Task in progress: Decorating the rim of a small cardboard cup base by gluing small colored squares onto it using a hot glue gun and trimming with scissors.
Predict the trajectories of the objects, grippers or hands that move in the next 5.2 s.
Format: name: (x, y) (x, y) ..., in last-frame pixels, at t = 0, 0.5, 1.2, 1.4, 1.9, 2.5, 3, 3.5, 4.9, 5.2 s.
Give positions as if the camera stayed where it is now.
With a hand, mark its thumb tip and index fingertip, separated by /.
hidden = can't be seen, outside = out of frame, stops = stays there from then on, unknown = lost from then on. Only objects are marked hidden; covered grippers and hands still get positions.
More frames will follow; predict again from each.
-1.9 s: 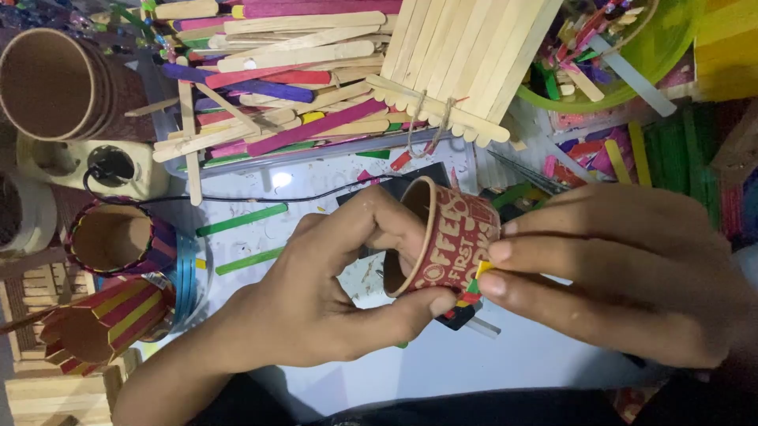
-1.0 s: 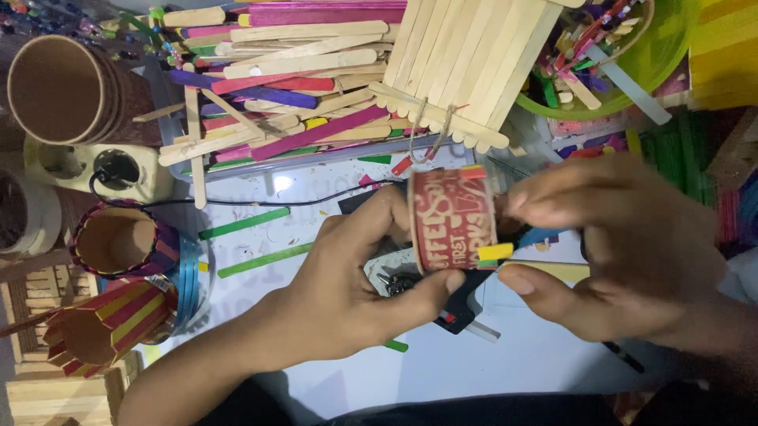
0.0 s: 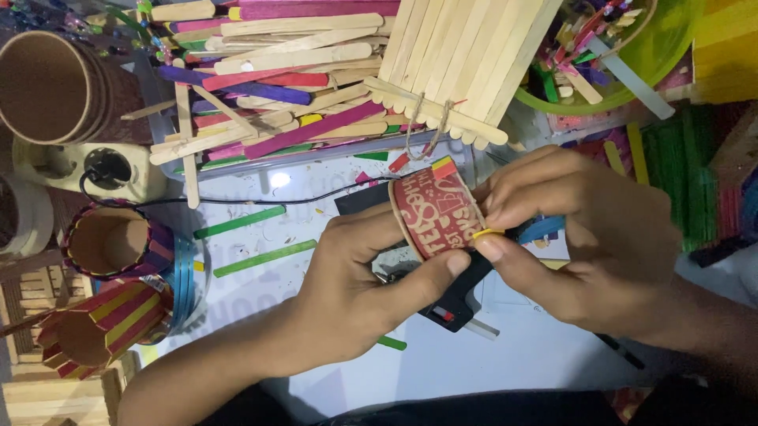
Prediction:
red printed cardboard cup: (436, 212) (432, 214) (431, 218) (428, 210) (423, 211) (420, 207) (404, 202) (415, 189) (390, 157) (384, 151)
small yellow stick piece: (486, 233) (481, 232) (482, 237) (473, 230) (455, 243) (456, 243) (441, 246) (458, 194) (399, 172) (412, 163)
black and red scissors: (542, 186) (542, 186) (542, 186) (542, 186) (542, 186) (542, 186) (542, 186) (558, 193) (529, 214) (516, 190)
left hand: (462, 256)/(474, 235) (453, 254)/(461, 230) (456, 258)/(458, 244) (445, 250)/(459, 218) (442, 243)/(432, 245) (456, 255)/(446, 233) (435, 259)/(422, 247) (434, 241)/(435, 208) (409, 217)/(397, 186) (409, 211)/(397, 165)
right hand: (482, 238)/(496, 221) (506, 233)/(490, 199) (499, 248)/(493, 212) (505, 235)/(487, 206) (490, 239)/(479, 226) (472, 269)/(476, 236) (552, 260)/(573, 260) (636, 247)/(573, 192) (559, 283)/(556, 176) (530, 254)/(534, 160)

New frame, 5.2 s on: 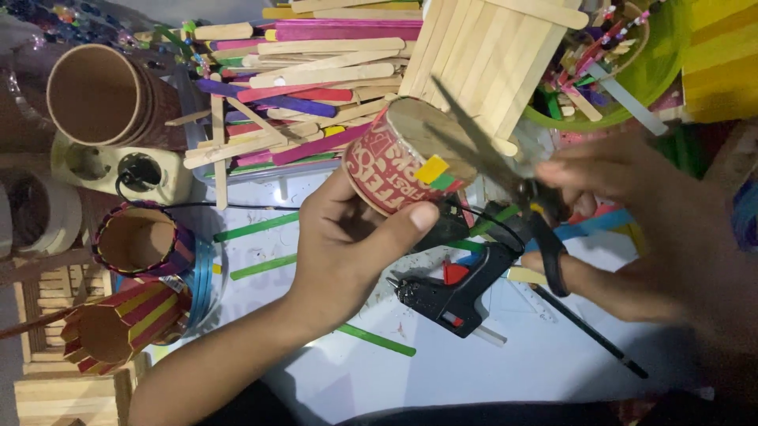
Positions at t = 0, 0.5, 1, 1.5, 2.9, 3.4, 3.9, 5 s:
red printed cardboard cup: (406, 159) (413, 162) (412, 183) (412, 194) (423, 221) (424, 224) (431, 224) (431, 216)
small yellow stick piece: (431, 169) (435, 197) (438, 251) (439, 269) (459, 297) (465, 298) (473, 296) (403, 242)
black and red scissors: (527, 194) (495, 216) (501, 246) (503, 255) (490, 270) (496, 270) (495, 273) (587, 209)
left hand: (429, 212)/(417, 172) (426, 214)/(416, 199) (424, 248)/(409, 231) (425, 267)/(397, 246) (438, 294)/(416, 266) (443, 301)/(419, 276) (445, 293)/(422, 272) (392, 244)/(435, 187)
right hand: (537, 258)/(542, 169) (522, 277)/(517, 210) (526, 264)/(517, 228) (518, 286)/(520, 241) (520, 293)/(517, 258) (519, 301)/(517, 261) (524, 301)/(516, 263) (586, 286)/(592, 168)

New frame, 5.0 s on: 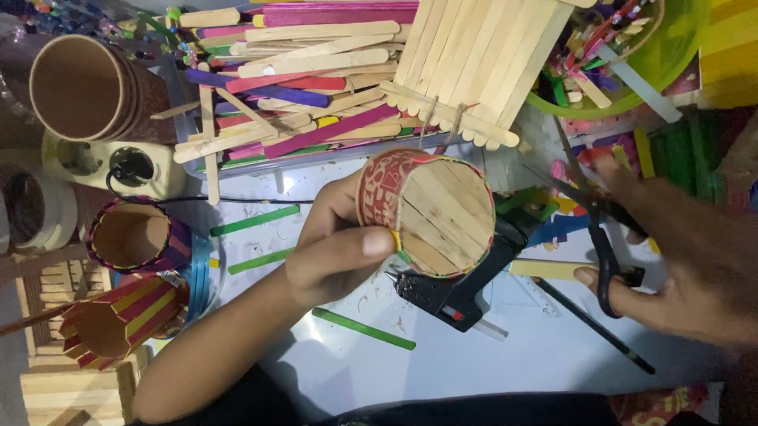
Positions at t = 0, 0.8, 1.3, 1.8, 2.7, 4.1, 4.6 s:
red printed cardboard cup: (426, 213) (411, 190) (416, 178) (404, 169) (416, 192) (459, 214) (459, 219)
small yellow stick piece: (397, 240) (419, 229) (443, 191) (433, 186) (436, 208) (446, 252) (447, 267)
black and red scissors: (592, 204) (568, 165) (577, 166) stops
pale yellow utility knife: (568, 271) (568, 271) (560, 274) (674, 279) (572, 221) (538, 250) (531, 265)
left hand: (385, 243)/(431, 181) (416, 231)/(425, 197) (404, 194)/(425, 192) (418, 195)/(430, 165) (424, 225)/(434, 201) (431, 251)/(462, 224) (435, 263)/(458, 243)
right hand: (591, 280)/(599, 158) (588, 227)/(586, 189) (569, 290)/(557, 263) (661, 291)/(663, 260) (610, 230)/(563, 165) (525, 282)/(495, 261) (543, 276)/(488, 277)

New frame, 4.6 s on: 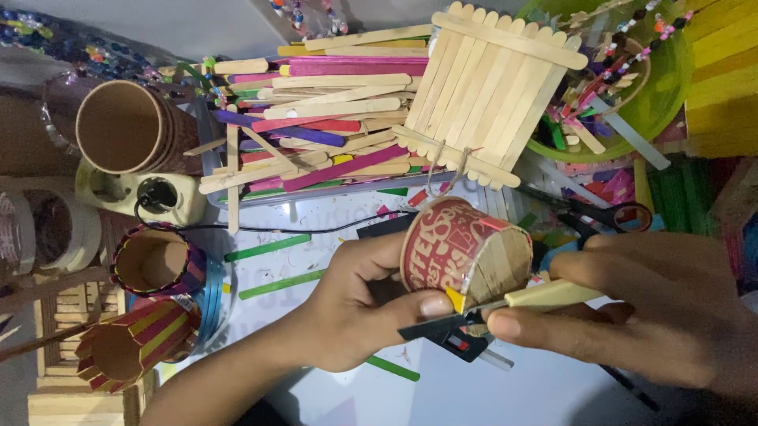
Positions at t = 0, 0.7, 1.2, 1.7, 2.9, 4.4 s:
red printed cardboard cup: (465, 254) (460, 259) (462, 261) (455, 275) (459, 270) (451, 269)
small yellow stick piece: (455, 299) (450, 302) (456, 309) (439, 319) (446, 324) (438, 316)
pale yellow utility knife: (533, 299) (537, 297) (531, 305) (582, 331) (537, 312) (539, 315)
left hand: (444, 296)/(464, 276) (439, 299)/(462, 278) (446, 306)/(467, 283) (428, 316)/(452, 290) (435, 321)/(458, 292) (425, 318)/(451, 263)
right hand: (545, 310)/(493, 310) (583, 318)/(501, 309) (564, 315)/(496, 317) (613, 351)/(549, 342) (585, 331)/(506, 327) (591, 336)/(510, 331)

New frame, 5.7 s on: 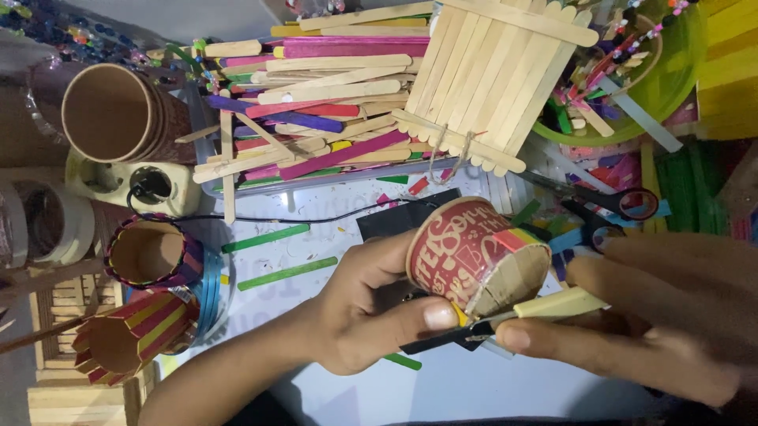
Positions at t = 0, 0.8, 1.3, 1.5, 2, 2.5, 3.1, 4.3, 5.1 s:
red printed cardboard cup: (477, 257) (477, 274) (473, 270) (471, 265) (471, 267) (470, 270) (468, 271) (468, 230) (439, 215)
small yellow stick piece: (461, 316) (459, 337) (457, 330) (453, 324) (457, 325) (454, 329) hidden (488, 262) (446, 248)
pale yellow utility knife: (539, 308) (546, 322) (540, 316) (542, 310) (532, 315) (542, 313) (552, 307) (530, 239) (663, 174)
left hand: (449, 312)/(483, 273) (445, 328)/(473, 289) (443, 325)/(472, 281) (440, 320)/(471, 281) (449, 319)/(469, 283) (440, 324)/(463, 291) (442, 325)/(462, 292) (476, 274)/(495, 236) (463, 273)/(468, 218)
right hand: (593, 326)/(499, 317) (598, 340)/(520, 341) (589, 328)/(502, 333) (598, 336)/(514, 330) (584, 339)/(497, 326) (591, 326)/(509, 331) (606, 332)/(524, 328) (498, 260)/(533, 257) (652, 209)/(572, 170)

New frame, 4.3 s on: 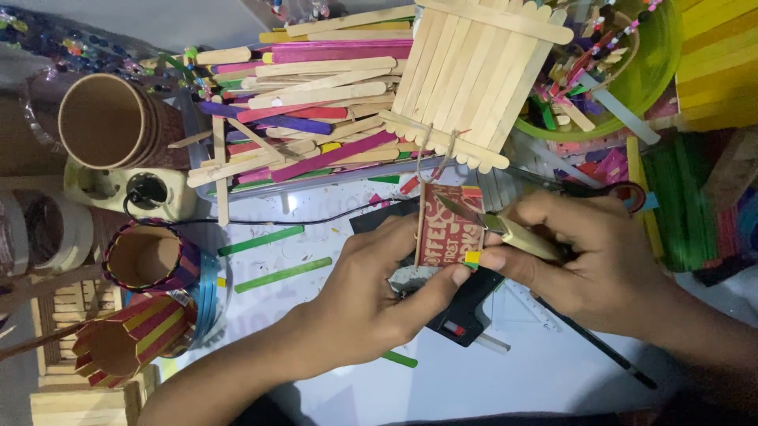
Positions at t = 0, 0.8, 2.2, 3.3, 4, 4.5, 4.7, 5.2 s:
red printed cardboard cup: (451, 226) (422, 212) (434, 219) (434, 214) (400, 209) (360, 219) stops
small yellow stick piece: (471, 257) (430, 244) (420, 259) (463, 253) (425, 253) (362, 276) (356, 276) (349, 267)
pale yellow utility knife: (515, 234) (639, 166) (588, 276) stops
black hot glue gun: (462, 310) (462, 310) (462, 310) (462, 310) (462, 310) (439, 313) (433, 329) (383, 327)
left hand: (460, 269)/(478, 231) (446, 267)/(451, 214) (440, 288)/(436, 173) (446, 259)/(435, 250) (431, 274)/(412, 219) (409, 270)/(339, 249) (399, 261)/(338, 251) (396, 261)/(346, 242)
right hand: (485, 255)/(519, 252) (630, 201)/(555, 166) (471, 270)/(471, 250) (479, 249)/(483, 251) (510, 272)/(516, 225) (462, 302)/(424, 277) (458, 311)/(431, 300) (410, 314)/(380, 297)

